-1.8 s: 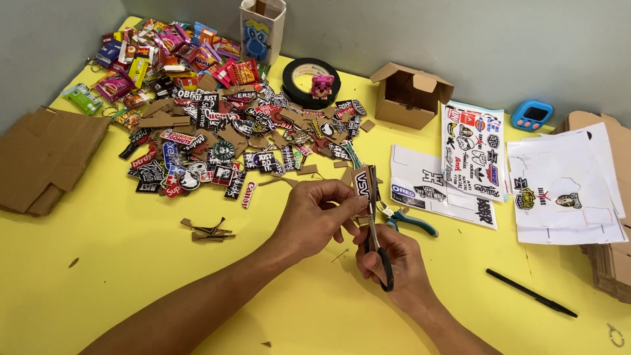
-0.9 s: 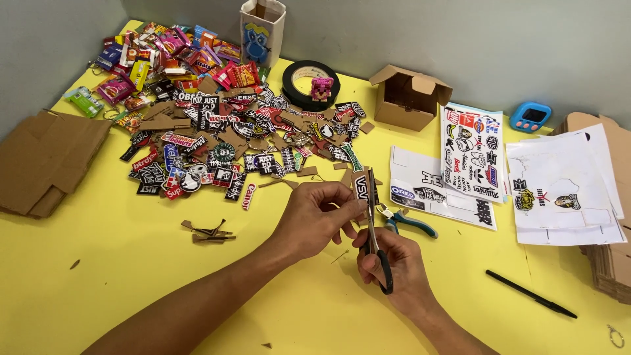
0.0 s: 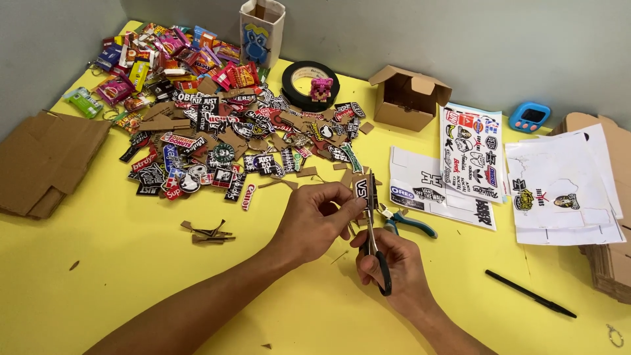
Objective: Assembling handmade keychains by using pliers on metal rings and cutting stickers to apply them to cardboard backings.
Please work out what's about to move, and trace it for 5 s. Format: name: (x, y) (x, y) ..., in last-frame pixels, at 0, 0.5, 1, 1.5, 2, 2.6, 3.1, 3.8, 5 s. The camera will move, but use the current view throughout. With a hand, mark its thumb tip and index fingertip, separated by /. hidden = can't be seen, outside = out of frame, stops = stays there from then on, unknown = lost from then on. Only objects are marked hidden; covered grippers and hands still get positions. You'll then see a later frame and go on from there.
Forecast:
right hand: (360, 253)/(356, 249) (364, 256)/(356, 249) (358, 260)/(358, 252) (357, 256)/(356, 249) (371, 252)/(355, 249) (376, 237)/(354, 247) (370, 244)/(356, 247) (359, 261)/(357, 244) (361, 260)/(360, 253)

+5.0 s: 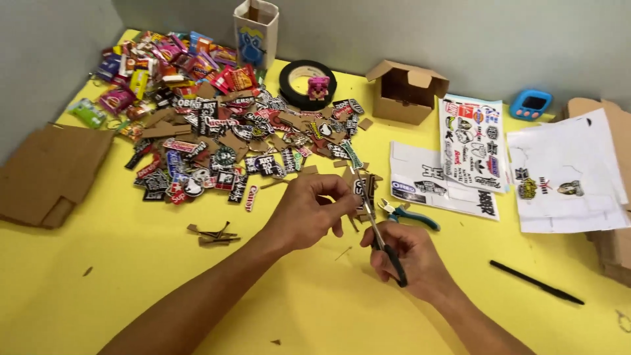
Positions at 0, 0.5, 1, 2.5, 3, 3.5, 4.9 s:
left hand: (359, 197)/(350, 213) (360, 198)/(350, 216) (363, 197)/(357, 215) (364, 192)/(355, 198) (365, 195)/(356, 199) (367, 195)/(357, 200) (367, 195)/(363, 207)
right hand: (365, 255)/(365, 248) (374, 251)/(370, 249) (375, 241)/(366, 243) (367, 253)/(364, 246) (377, 254)/(363, 246) (371, 251)/(362, 242) (368, 246)/(365, 242)

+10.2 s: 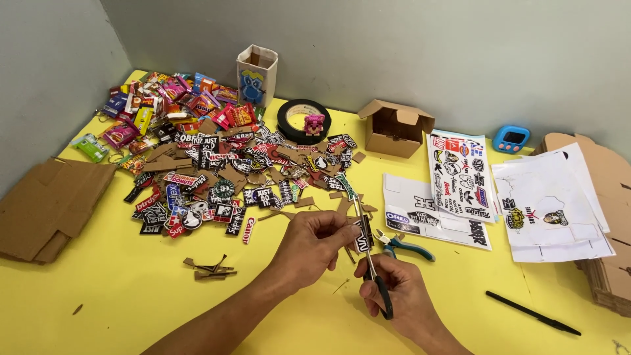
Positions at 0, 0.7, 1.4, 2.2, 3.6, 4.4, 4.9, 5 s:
black-handled scissors: (370, 261) (367, 262) (366, 259) (410, 241) (415, 232) (376, 257) stops
left hand: (358, 227)/(354, 243) (356, 226)/(351, 241) (357, 225)/(350, 241) (363, 241)/(360, 243) (366, 243)/(365, 249) (362, 228)/(351, 247) stops
right hand: (358, 287)/(360, 280) (355, 284)/(357, 279) (353, 281)/(356, 277) (370, 264)/(385, 252) (379, 248)/(391, 238) (369, 282)/(353, 267) (365, 279)/(353, 263) (364, 279)/(352, 263)

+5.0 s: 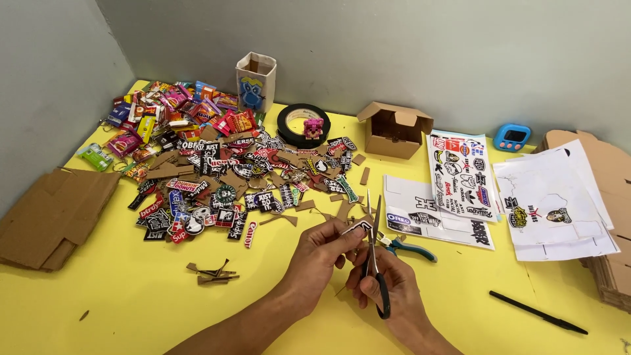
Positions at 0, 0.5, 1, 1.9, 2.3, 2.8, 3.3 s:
black-and-white Vans sticker on cardboard: (358, 229) (357, 228) (354, 229) (348, 229) stops
left hand: (363, 231)/(348, 251) (363, 230)/(350, 251) (363, 232)/(361, 240) (360, 229)/(359, 234) (360, 228)/(351, 240) (358, 228)/(354, 237) (357, 231)/(350, 242)
right hand: (364, 280)/(352, 265) (365, 278)/(354, 265) (364, 277)/(355, 270) (362, 282)/(356, 276) (367, 285)/(360, 278) stops

